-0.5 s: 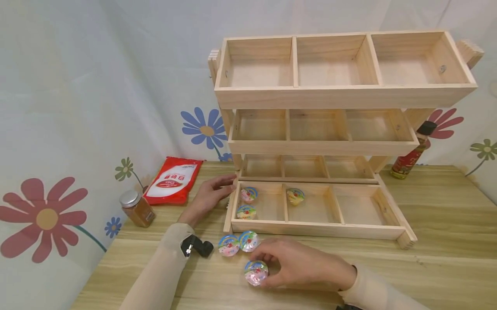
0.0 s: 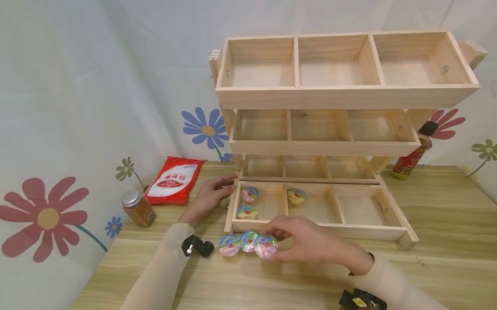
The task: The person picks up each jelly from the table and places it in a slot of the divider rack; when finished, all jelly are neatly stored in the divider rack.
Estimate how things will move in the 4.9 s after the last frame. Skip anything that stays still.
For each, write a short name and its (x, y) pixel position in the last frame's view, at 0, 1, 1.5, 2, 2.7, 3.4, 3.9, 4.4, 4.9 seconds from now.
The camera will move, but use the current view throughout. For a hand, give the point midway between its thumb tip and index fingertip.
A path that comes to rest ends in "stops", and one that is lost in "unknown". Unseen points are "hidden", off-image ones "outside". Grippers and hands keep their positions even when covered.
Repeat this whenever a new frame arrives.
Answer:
pink jelly cup: (266, 246) (293, 209) (299, 205) (300, 208) (301, 211) stops
right hand: (261, 243) (287, 208) (292, 205) (293, 207) stops

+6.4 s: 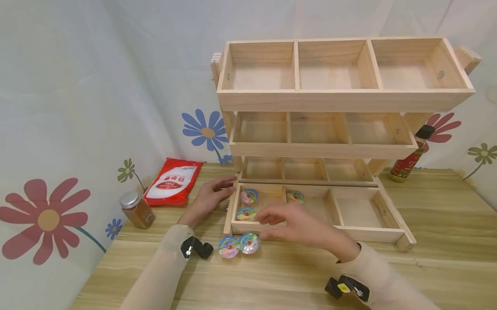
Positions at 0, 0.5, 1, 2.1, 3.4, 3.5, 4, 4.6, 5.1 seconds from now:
white jelly cup: (249, 244) (249, 244) (249, 244) (249, 247) (265, 230) (269, 227) (295, 211) (317, 195) (326, 191)
right hand: (254, 226) (248, 235) (246, 239) (244, 246) (259, 230) (263, 227) (288, 210) (310, 195) (318, 190)

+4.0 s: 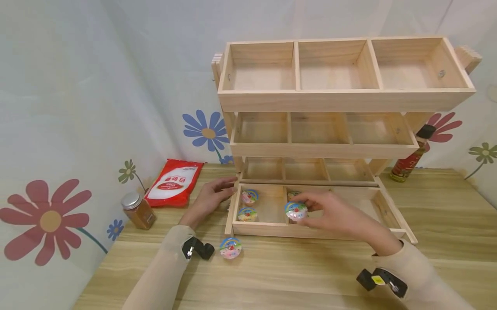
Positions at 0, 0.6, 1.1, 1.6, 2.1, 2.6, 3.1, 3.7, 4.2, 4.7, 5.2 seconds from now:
white jelly cup: (296, 211) (318, 195) (327, 191) (336, 187) (341, 188) (345, 192) (345, 194) (345, 197) stops
right hand: (289, 210) (310, 195) (319, 190) (327, 187) (332, 187) (337, 191) (338, 193) (338, 196) stops

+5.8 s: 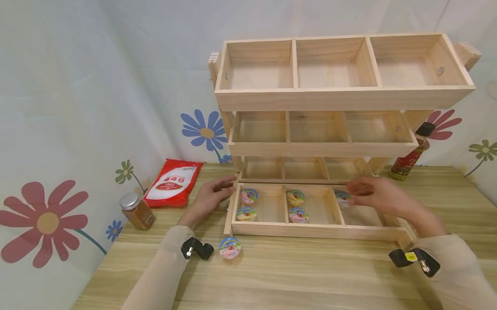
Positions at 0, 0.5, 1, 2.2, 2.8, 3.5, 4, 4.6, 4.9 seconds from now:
pink jelly cup: (230, 248) (230, 248) (230, 248) (230, 248) (230, 248) (231, 248) (236, 249) (267, 222) (294, 204)
right hand: (339, 193) (314, 199) (279, 214) (230, 239) (226, 247) (227, 248) (232, 249) (264, 222) (290, 205)

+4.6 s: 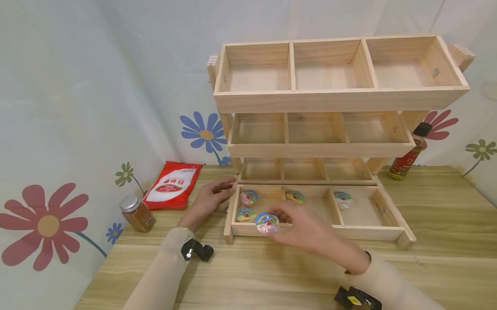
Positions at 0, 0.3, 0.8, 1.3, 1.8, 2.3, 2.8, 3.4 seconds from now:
pink jelly cup: (266, 223) (294, 205) (337, 196) (350, 204) (351, 211) (351, 214) (352, 215) hidden
right hand: (263, 223) (289, 205) (329, 194) (342, 200) (343, 209) stops

